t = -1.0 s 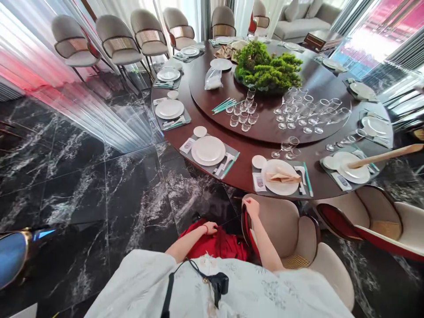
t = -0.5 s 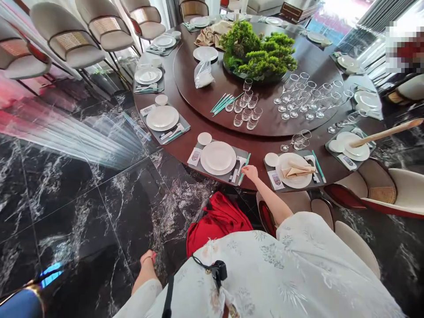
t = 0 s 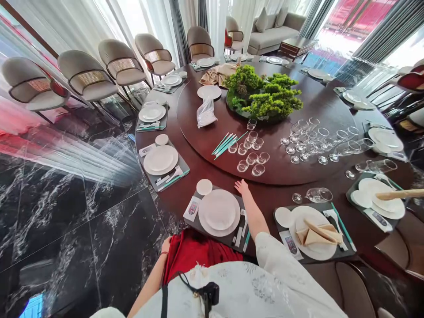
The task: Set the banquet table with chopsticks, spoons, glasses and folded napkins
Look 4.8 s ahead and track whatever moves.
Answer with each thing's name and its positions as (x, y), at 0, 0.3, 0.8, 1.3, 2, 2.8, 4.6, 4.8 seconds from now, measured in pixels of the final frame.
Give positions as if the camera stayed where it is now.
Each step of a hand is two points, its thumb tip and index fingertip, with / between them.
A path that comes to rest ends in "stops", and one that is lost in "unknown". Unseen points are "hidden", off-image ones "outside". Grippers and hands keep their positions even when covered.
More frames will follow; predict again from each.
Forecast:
round wooden turntable: (265, 119) (265, 119) (265, 119) (248, 110) (247, 112) (246, 117) stops
small clear tumbler: (258, 170) (258, 170) (258, 170) (258, 170) (257, 173) (245, 195) stops
right hand: (242, 180)/(239, 179) (239, 179)/(238, 177) (246, 181)/(244, 182) (246, 182)/(245, 184) (250, 178)/(260, 178) (240, 201)/(248, 194) (233, 192)/(233, 191) (235, 194)/(234, 196)

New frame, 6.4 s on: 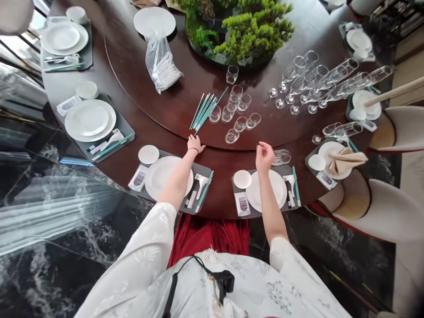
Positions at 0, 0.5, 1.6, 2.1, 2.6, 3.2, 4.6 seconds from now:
round wooden turntable: (225, 57) (204, 62) (202, 53) (199, 66) (199, 66) (193, 62) (178, 46)
small clear tumbler: (232, 136) (221, 140) (205, 161) stops
clear stemmed wine glass: hidden (281, 90) (275, 106) (225, 120) (204, 132) (179, 145) (179, 145)
left hand: (205, 146)/(196, 135) (180, 141)/(180, 130) (156, 122)/(153, 115) unknown
right hand: (257, 148)/(258, 143) (207, 141)/(218, 139) (259, 118)/(268, 119) (221, 130)/(225, 133) unknown

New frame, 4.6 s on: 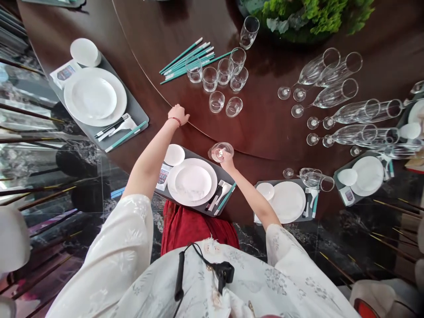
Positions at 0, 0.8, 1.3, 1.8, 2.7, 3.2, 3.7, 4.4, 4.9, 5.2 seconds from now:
round wooden turntable: (272, 62) (254, 49) (231, 53) (228, 49) outside outside outside stops
small clear tumbler: (234, 107) (219, 97) (232, 164) (231, 165) (231, 165) (231, 165) (231, 165) (231, 165) hidden hidden
small clear tumbler: (217, 102) (217, 102) (217, 102) (217, 102) (217, 102) (217, 102) (217, 102) (140, 26) (75, 80) (121, 104)
clear stemmed wine glass: (222, 152) (213, 154) stops
clear stemmed wine glass: (331, 95) (331, 95) (331, 95) (331, 95) hidden hidden hidden (108, 50) stops
left hand: (191, 116)/(182, 108) (180, 109)/(170, 92) (164, 91)/(156, 76) (157, 80)/(150, 56) (134, 37)/(137, 15) (132, 25)/(136, 6) (139, 26)/(142, 2) (144, 42)/(145, 29) (85, 96)/(89, 81) (96, 103)/(101, 88)
right hand: (214, 154)/(212, 153) (213, 108)/(224, 92) (227, 167)/(236, 163) (225, 171)/(240, 174) unknown

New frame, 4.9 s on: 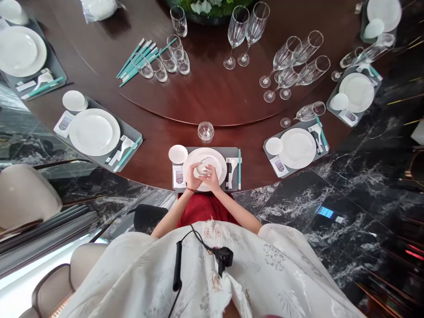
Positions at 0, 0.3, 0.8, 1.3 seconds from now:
round wooden turntable: (212, 40) (212, 40) (212, 40) (180, 27)
small clear tumbler: (202, 170) (224, 156) (231, 141) (230, 140)
left hand: (207, 174)/(198, 166) (217, 170)/(212, 159) (162, 128)/(164, 120) (158, 111)/(148, 100)
right hand: (197, 177)/(206, 166) (216, 161)/(223, 155) (224, 145)/(233, 139) (211, 139)/(214, 139)

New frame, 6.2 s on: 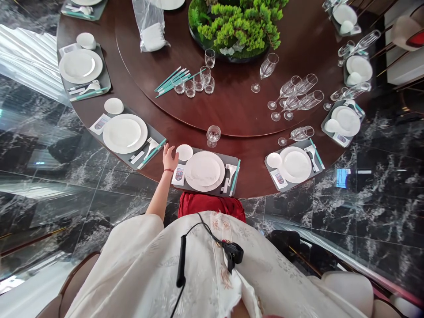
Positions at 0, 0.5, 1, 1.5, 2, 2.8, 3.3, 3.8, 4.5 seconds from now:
round wooden turntable: (229, 49) (229, 49) (229, 49) (229, 49) (229, 49) (229, 49) (229, 49) (229, 49) (211, 31)
small clear tumbler: (189, 88) (189, 88) (189, 88) (191, 92) (206, 158) (228, 145) stops
left hand: (177, 153)/(175, 146) (177, 147)/(176, 141) (195, 109)/(186, 101) (198, 100)/(188, 100) (209, 164)/(204, 158) (229, 153)/(222, 143) (164, 193)/(166, 190) (104, 169)/(108, 168) (129, 118)/(134, 119)

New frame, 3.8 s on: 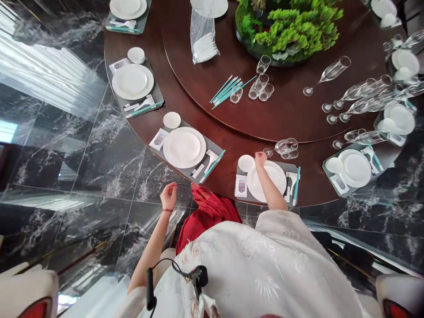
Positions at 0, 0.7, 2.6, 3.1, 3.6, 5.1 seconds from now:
round wooden turntable: (278, 53) (270, 38) (244, 44) stops
small clear tumbler: (236, 95) (236, 95) (192, 76) (179, 101) (194, 135) (216, 133)
clear stemmed wine glass: (368, 105) (368, 105) hidden (210, 125) stops
left hand: (176, 187)/(176, 185) (192, 133)/(196, 134) (193, 91)/(191, 89) (179, 119)/(182, 114) (190, 144)/(197, 139) (202, 132)/(204, 129)
right hand: (257, 151)/(256, 149) (228, 132)/(223, 128) unknown

